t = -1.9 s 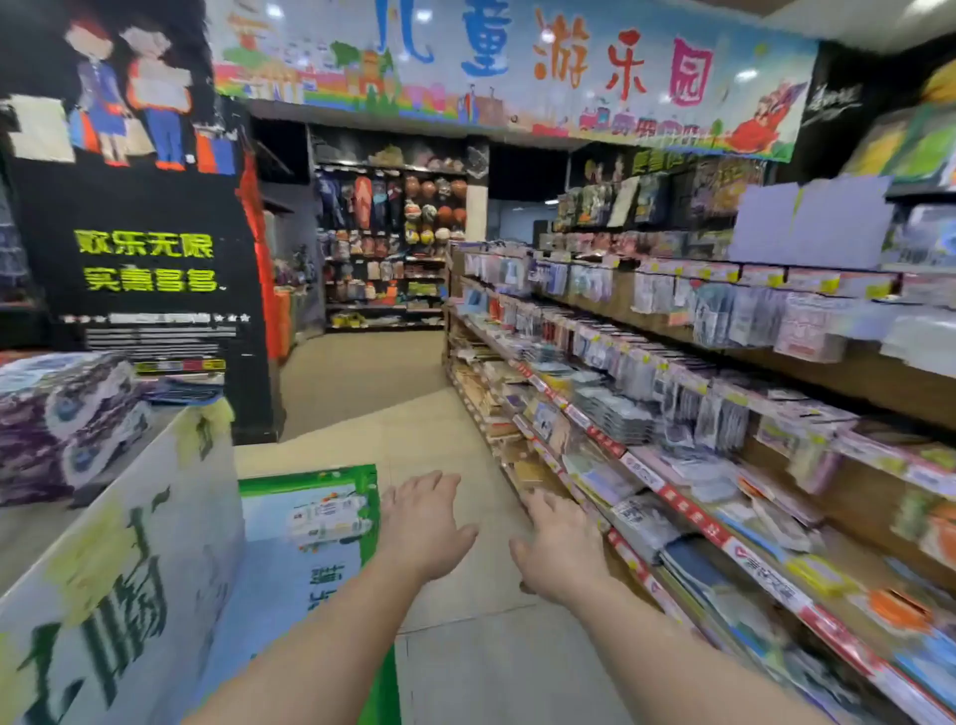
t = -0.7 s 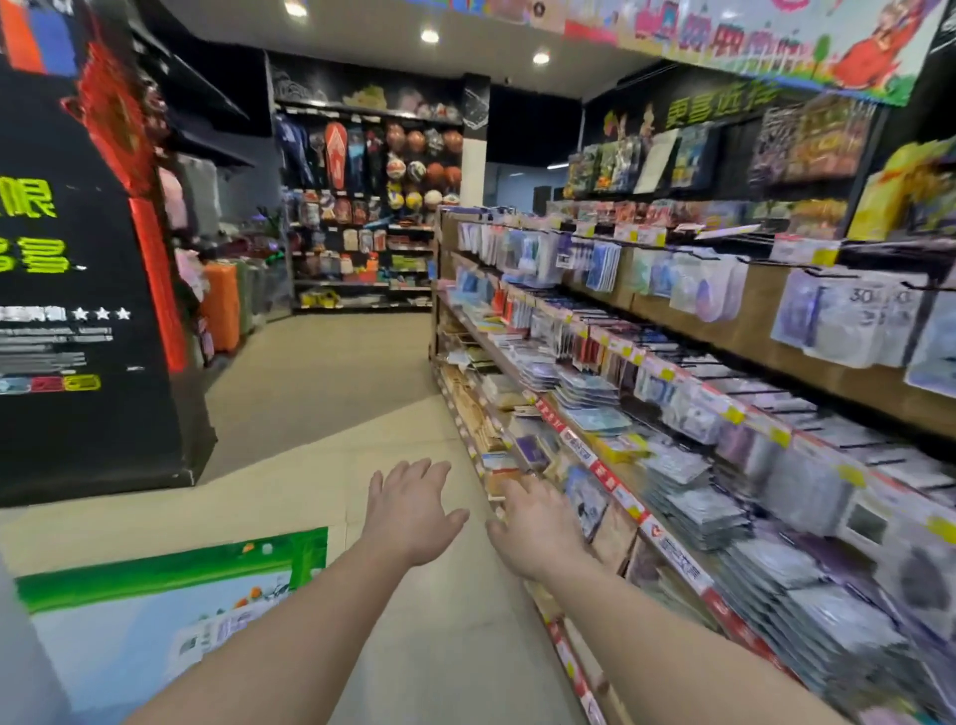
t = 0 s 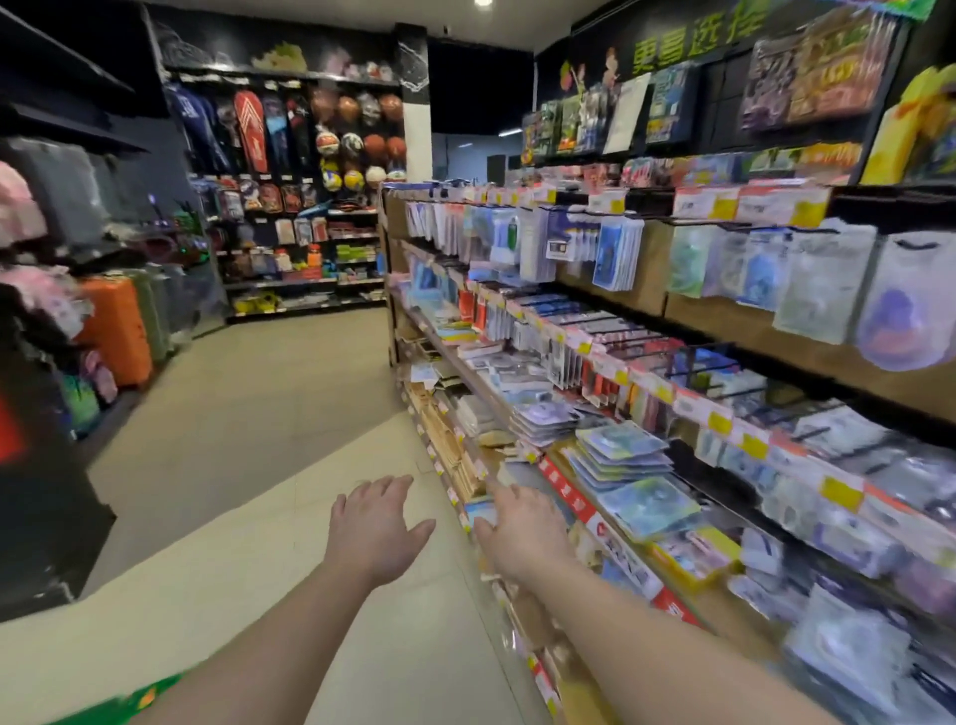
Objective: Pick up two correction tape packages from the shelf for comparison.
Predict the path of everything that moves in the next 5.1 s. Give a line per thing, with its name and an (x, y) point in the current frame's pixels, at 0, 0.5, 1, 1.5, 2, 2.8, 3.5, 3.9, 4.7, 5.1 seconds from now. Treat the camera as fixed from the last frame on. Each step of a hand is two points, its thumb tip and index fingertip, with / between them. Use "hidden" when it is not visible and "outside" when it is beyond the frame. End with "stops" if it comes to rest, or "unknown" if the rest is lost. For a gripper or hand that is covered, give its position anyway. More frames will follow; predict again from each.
purple cartoon correction tape package: (544, 410) (544, 410) (544, 410) (543, 406) (526, 401) (524, 394) (589, 429) (719, 435) outside outside
blue cartoon correction tape package: hidden hidden hidden hidden (533, 390) (533, 388) (597, 458) (734, 467) outside outside
left hand: (431, 511)/(407, 468) (505, 418)/(491, 403) (524, 397)/(517, 396) (544, 407)/(530, 415) (526, 404)/(519, 412) (517, 400)/(517, 405) (576, 440)/(572, 445) (691, 449)/(705, 453) outside outside
right hand: (480, 517)/(493, 488) (515, 425)/(528, 416) (538, 413)/(553, 420) (546, 420)/(556, 420) (540, 416)/(549, 427) (536, 412)/(545, 418) (606, 502)/(637, 503) (751, 498)/(783, 521) outside outside

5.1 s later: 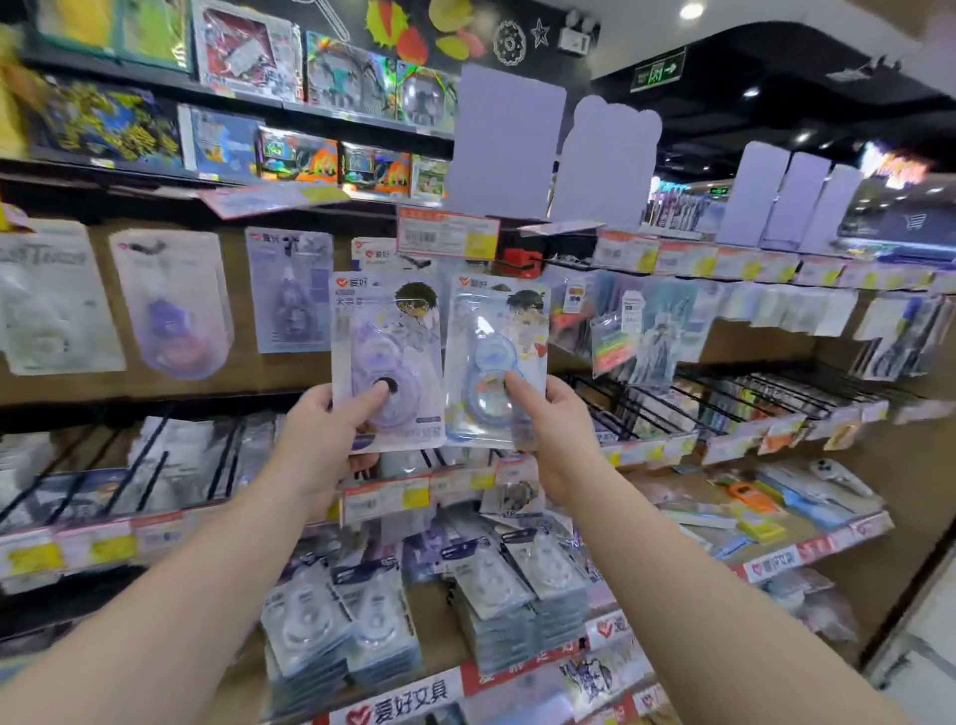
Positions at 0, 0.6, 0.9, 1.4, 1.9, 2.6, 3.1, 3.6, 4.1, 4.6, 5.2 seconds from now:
purple cartoon correction tape package: (387, 360) (426, 365) (427, 363) (431, 363) (445, 352) (441, 349) (485, 345) (531, 329) (520, 327) (493, 311) (477, 304)
blue cartoon correction tape package: (497, 362) (529, 335) (521, 335) (510, 323) (486, 308) (473, 302) (471, 295) (471, 295) (471, 295) hidden hidden
left hand: (381, 382)/(379, 388) (420, 390)/(411, 390) (420, 387)/(410, 387) (422, 387)/(407, 386) (435, 380)/(420, 378) (432, 376)/(414, 373) (478, 372)/(459, 368) (526, 355)/(502, 351) (497, 373)/(470, 384) (480, 353)/(456, 373) (464, 360)/(436, 360)
right hand: (507, 372)/(504, 375) (540, 345)/(539, 349) (531, 347)/(532, 347) (523, 360)/(520, 370) (498, 341)/(493, 351) (488, 337)/(490, 347) (524, 355)/(510, 383) (545, 361)/(545, 387) (536, 371)/(541, 394) (512, 348)/(515, 368) (494, 339)/(497, 358)

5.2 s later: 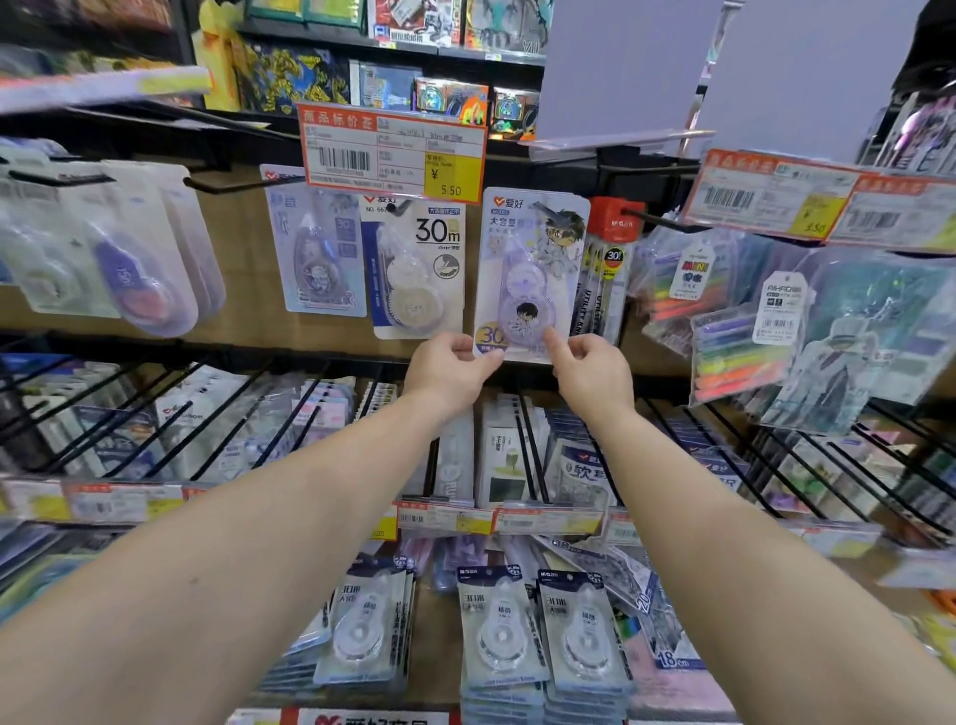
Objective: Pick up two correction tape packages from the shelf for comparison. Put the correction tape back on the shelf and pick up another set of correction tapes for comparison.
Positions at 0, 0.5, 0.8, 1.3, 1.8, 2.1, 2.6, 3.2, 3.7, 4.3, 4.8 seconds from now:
left hand: (501, 350)/(472, 343) (454, 379)/(424, 359) (284, 414)/(257, 410) outside outside outside outside outside outside outside outside
right hand: (550, 325)/(558, 351) (480, 381)/(504, 367) (301, 415)/(330, 380) outside outside outside outside outside outside outside outside

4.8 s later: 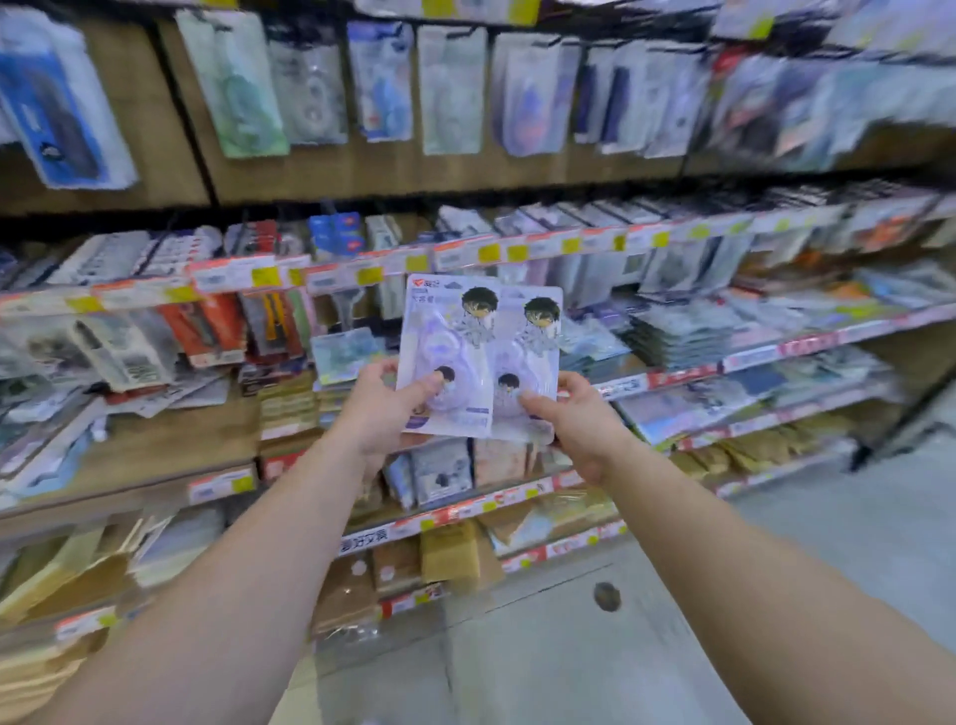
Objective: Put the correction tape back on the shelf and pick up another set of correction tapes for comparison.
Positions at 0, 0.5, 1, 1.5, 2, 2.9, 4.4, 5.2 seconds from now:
purple cartoon correction tape package: (448, 356) (584, 235) (635, 143) (668, 139) (696, 125) (690, 128) (690, 136) (756, 105)
purple cartoon correction tape package: (521, 363) (679, 240) (714, 151) (734, 142) (750, 123) (733, 116) (685, 102) (711, 66)
left hand: (442, 374)/(416, 368) (581, 250)/(550, 246) (640, 166)/(618, 165) (667, 156)/(645, 150) (694, 149)/(669, 143) (681, 156)/(668, 144) (674, 167)/(662, 155) (746, 136)/(720, 126)
right hand: (515, 395)/(529, 386) (670, 277)/(668, 277) (711, 169)/(709, 170) (736, 153)/(730, 157) (758, 134)/(748, 137) (742, 130)/(725, 143) (701, 137)/(707, 146) (761, 133)/(749, 161)

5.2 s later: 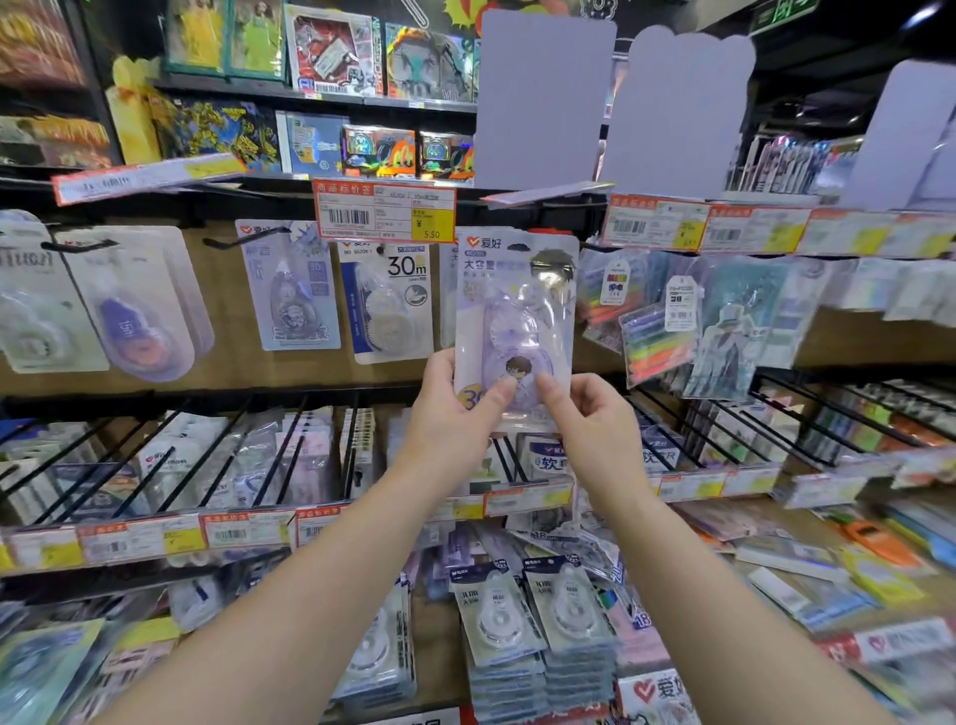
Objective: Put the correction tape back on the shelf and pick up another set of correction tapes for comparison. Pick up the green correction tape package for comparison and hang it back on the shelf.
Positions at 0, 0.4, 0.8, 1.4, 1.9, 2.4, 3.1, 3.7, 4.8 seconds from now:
purple cartoon correction tape package: (515, 330) (517, 331) (510, 318) (492, 300) (493, 302) (491, 302) (491, 302) hidden hidden
purple cartoon correction tape package: (488, 259) (483, 234) (483, 234) hidden hidden hidden hidden hidden hidden
left hand: (510, 375)/(480, 352) (502, 378)/(479, 396) (497, 369)/(459, 385) (474, 342)/(442, 359) (470, 364)/(441, 365) (407, 406)/(381, 380) (92, 522)/(67, 489) outside outside
right hand: (540, 371)/(547, 406) (539, 382)/(560, 424) (530, 366)/(547, 399) (505, 344)/(521, 367) (506, 356)/(528, 360) (451, 393)/(477, 375) (142, 506)/(209, 454) outside (22, 691)/(76, 670)

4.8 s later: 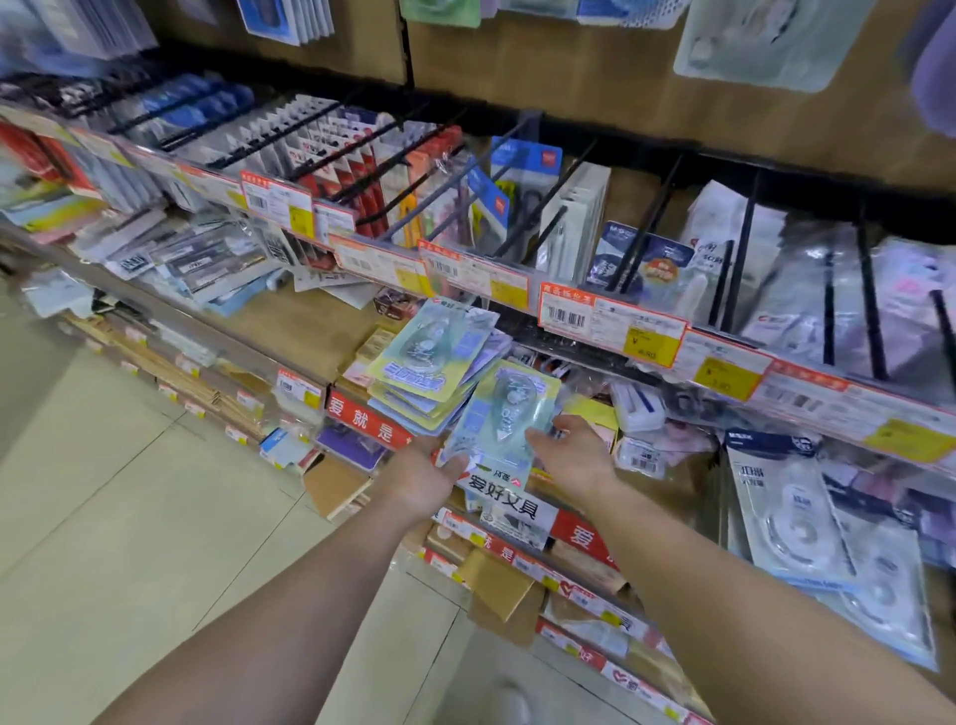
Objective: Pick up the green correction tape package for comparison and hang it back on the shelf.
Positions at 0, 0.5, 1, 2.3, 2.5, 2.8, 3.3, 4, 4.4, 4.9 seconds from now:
green and yellow correction tape package: (505, 419) (517, 423) (540, 422) (454, 511) (432, 498) (413, 507) (402, 508) (541, 575) outside outside
green and yellow correction tape package: hidden hidden (440, 409) (440, 409) (440, 409) (462, 419) (422, 460) outside hidden hidden
left hand: (466, 450)/(439, 443) (481, 452)/(460, 439) (486, 451)/(477, 433) (440, 509)/(435, 489) (413, 495)/(406, 487) (395, 507)/(392, 500) (385, 508)/(382, 504) (539, 570)/(527, 570) outside outside
right hand: (529, 425)/(551, 422) (529, 445)/(539, 438) (540, 459)/(545, 448) (529, 443)/(529, 462) (537, 452)/(545, 456) (505, 448)/(543, 455) (502, 483)/(508, 478) (652, 630)/(651, 626) outside outside

